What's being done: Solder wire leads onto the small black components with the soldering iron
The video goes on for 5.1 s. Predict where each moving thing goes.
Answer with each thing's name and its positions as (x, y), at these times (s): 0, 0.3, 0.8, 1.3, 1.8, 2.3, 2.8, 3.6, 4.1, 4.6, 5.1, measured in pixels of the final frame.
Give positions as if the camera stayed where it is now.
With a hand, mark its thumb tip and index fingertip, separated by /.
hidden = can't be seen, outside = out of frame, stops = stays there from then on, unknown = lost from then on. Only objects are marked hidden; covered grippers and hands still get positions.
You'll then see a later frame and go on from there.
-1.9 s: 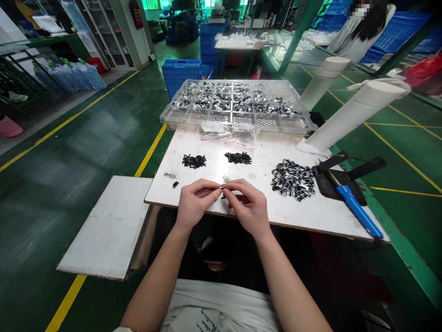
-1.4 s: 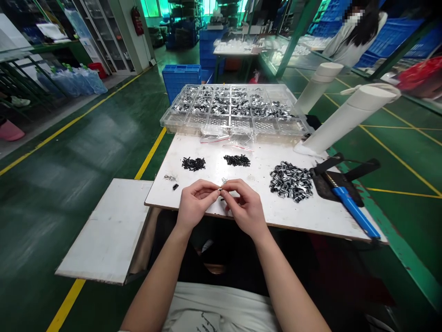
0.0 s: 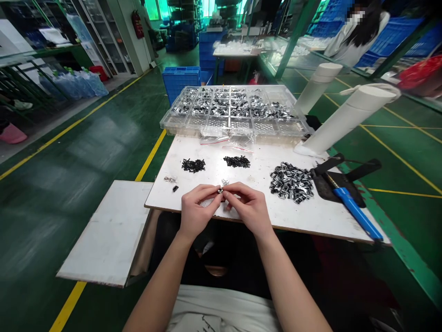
left hand: (223, 196)/(224, 187) (223, 196)/(226, 190) (223, 194)/(223, 190) (223, 194)/(224, 191) (224, 196)/(218, 192) (224, 197)/(217, 191) (213, 190)/(218, 187) (221, 197)/(219, 189) (221, 194)/(218, 187) (224, 193)/(218, 186) (226, 196)/(218, 186)
right hand: (224, 193)/(222, 190) (225, 192)/(223, 191) (224, 193)/(221, 191) (225, 195)/(220, 192) (225, 197)/(217, 191) (225, 198)/(214, 191) (225, 197)/(215, 197) (224, 198)/(211, 195) (223, 197)/(214, 191) (224, 194)/(218, 189) (225, 193)/(223, 187)

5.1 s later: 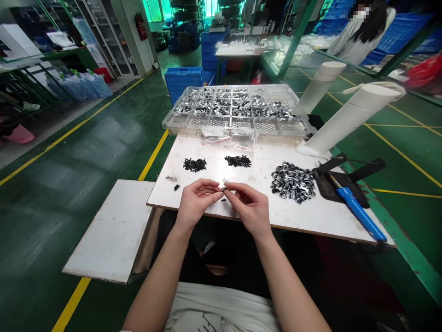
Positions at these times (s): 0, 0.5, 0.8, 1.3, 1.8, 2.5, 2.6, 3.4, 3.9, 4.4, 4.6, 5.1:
blue soldering iron: (354, 206) (354, 206) (354, 206) (354, 206) (354, 206) (354, 206) (354, 206) (354, 206) (356, 201) (353, 205) (363, 214) (365, 215)
right hand: (226, 192)/(224, 186) (227, 192)/(221, 185) (227, 193)/(221, 186) (228, 194)/(222, 188) (228, 196)/(221, 190) (228, 191)/(220, 186) (228, 191)/(220, 186) (263, 192)/(262, 189) (366, 211)/(376, 221) (367, 225)/(375, 217) (377, 233)/(387, 228) (379, 254)/(342, 245)

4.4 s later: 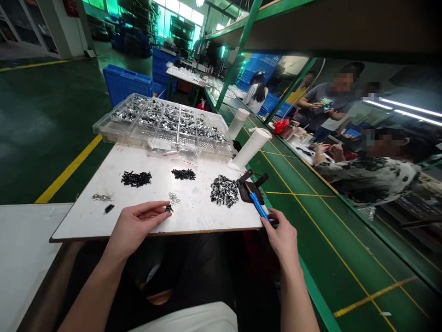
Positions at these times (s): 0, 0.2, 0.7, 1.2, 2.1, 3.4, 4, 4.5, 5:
blue soldering iron: (257, 204) (261, 209) (262, 209) (263, 209) (280, 193) (266, 208) (228, 198) (228, 210) (224, 210)
right hand: (263, 216)/(267, 210) (267, 221)/(271, 216) (269, 234)/(253, 234) (278, 219)/(270, 234) (303, 182)/(294, 192) (257, 199)/(260, 200) (221, 191)/(221, 191) (221, 198)/(216, 203) (212, 199)/(210, 202)

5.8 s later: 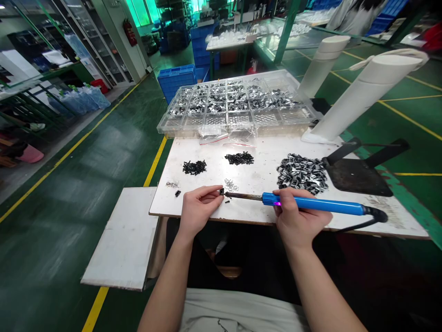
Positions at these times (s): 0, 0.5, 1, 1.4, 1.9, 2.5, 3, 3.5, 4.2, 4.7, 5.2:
blue soldering iron: (300, 202) (303, 203) (301, 203) (301, 203) (300, 202) (303, 205) (301, 205) (303, 206) (301, 205) (300, 205) (370, 199)
right hand: (277, 189)/(277, 192) (280, 188)/(279, 191) (276, 190)/(276, 193) (275, 191)/(276, 193) (276, 190)/(276, 192) (279, 190)/(278, 194) (277, 190)/(276, 195) (279, 190)/(278, 195) (278, 190)/(276, 195) (277, 190)/(276, 194) (354, 183)/(360, 181)

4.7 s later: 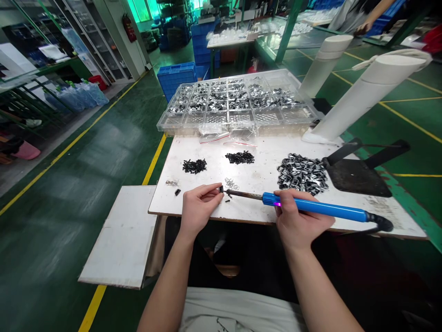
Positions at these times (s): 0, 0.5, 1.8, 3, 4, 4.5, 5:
blue soldering iron: (302, 205) (372, 200) (362, 196) (270, 191) (278, 192) (280, 189) (276, 190)
left hand: (224, 195)/(222, 184) (225, 194)/(221, 184) (176, 195)/(174, 190) (225, 186)/(226, 186) (243, 194)/(249, 194) (212, 188)/(214, 186) (216, 190)/(217, 188)
right hand: (278, 189)/(277, 194) (356, 183)/(361, 181) (352, 196)/(356, 187) (250, 195)/(250, 196) (252, 198)/(258, 199) (252, 197)/(258, 193) (251, 198)/(253, 192)

